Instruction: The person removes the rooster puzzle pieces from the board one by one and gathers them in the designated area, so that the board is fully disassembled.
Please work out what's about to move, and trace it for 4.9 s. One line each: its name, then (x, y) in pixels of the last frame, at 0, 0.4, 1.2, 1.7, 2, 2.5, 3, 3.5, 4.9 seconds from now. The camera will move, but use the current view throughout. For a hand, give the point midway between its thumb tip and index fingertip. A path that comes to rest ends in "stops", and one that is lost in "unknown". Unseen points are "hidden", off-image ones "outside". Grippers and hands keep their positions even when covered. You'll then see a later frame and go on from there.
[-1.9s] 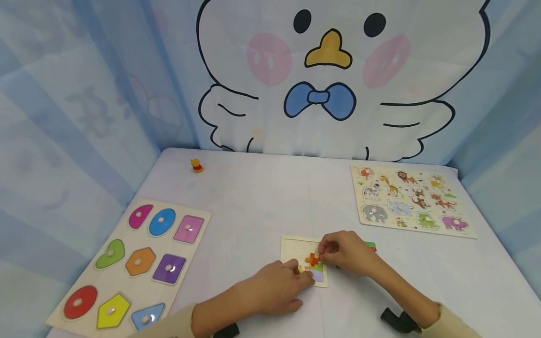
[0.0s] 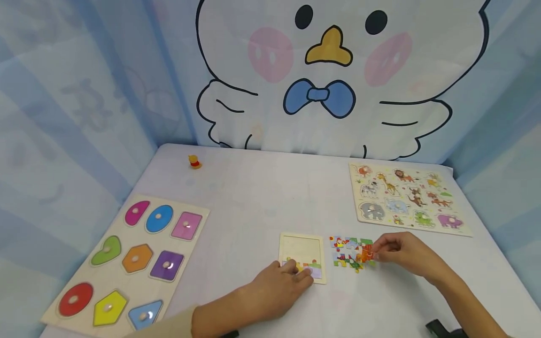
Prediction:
orange and green jigsaw piece: (365, 254) (372, 263) stops
purple and pink corner jigsaw piece: hidden hidden (286, 266) (286, 266) (286, 266) (286, 266) (287, 268) (287, 267) (342, 272)
left hand: (303, 284) (303, 284) (304, 290) (305, 287) (305, 289) (303, 293) (301, 296) (301, 296) (305, 292)
right hand: (372, 252) (378, 258) (376, 259) (373, 253) (334, 247) (296, 264) (294, 265) (295, 264) (350, 266)

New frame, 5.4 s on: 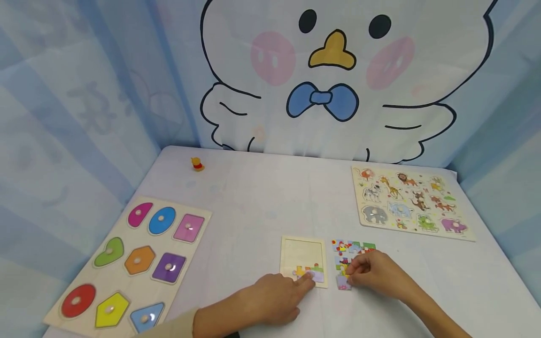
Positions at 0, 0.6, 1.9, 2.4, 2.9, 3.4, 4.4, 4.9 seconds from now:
yellow and purple jigsaw piece: (302, 271) (302, 271) (302, 271) (302, 273) (302, 273) (302, 273) (305, 276) (342, 267)
right hand: (349, 277) (349, 278) (310, 267) (311, 268) (312, 266) (313, 266) (312, 270) (350, 261)

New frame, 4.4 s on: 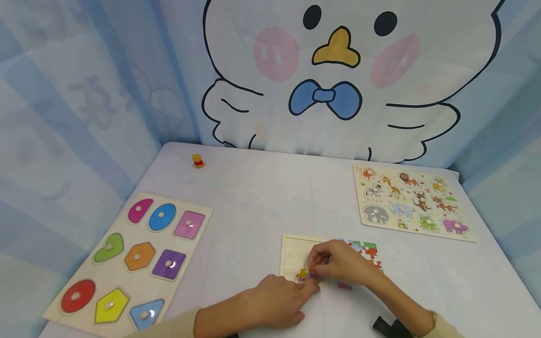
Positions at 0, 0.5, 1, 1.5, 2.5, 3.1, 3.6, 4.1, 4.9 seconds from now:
yellow and purple jigsaw piece: (305, 275) (343, 267) (362, 286) stops
purple and green corner jigsaw piece: (318, 272) (318, 272) (318, 272) (318, 272) (318, 272) (317, 272) (317, 274) (317, 273) (362, 268)
left hand: (310, 301) (313, 299) (313, 298) (312, 298) (313, 298) (312, 298) (306, 299) (300, 286) (300, 285)
right hand: (313, 269) (351, 260) (370, 280) (366, 281) (360, 272) (324, 269) (323, 271) (323, 271) (366, 267)

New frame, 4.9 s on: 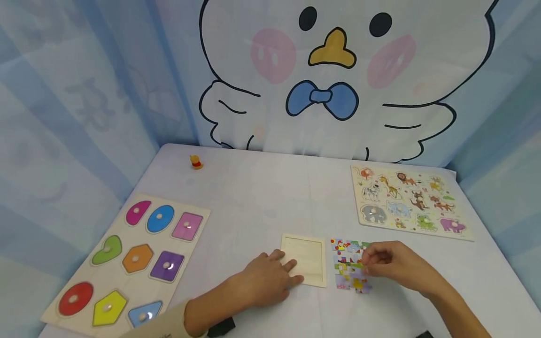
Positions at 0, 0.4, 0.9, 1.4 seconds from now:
purple and green corner jigsaw piece: (359, 268) (384, 289) (381, 286) (381, 286)
right hand: (363, 266) (391, 286) (384, 283) (383, 283)

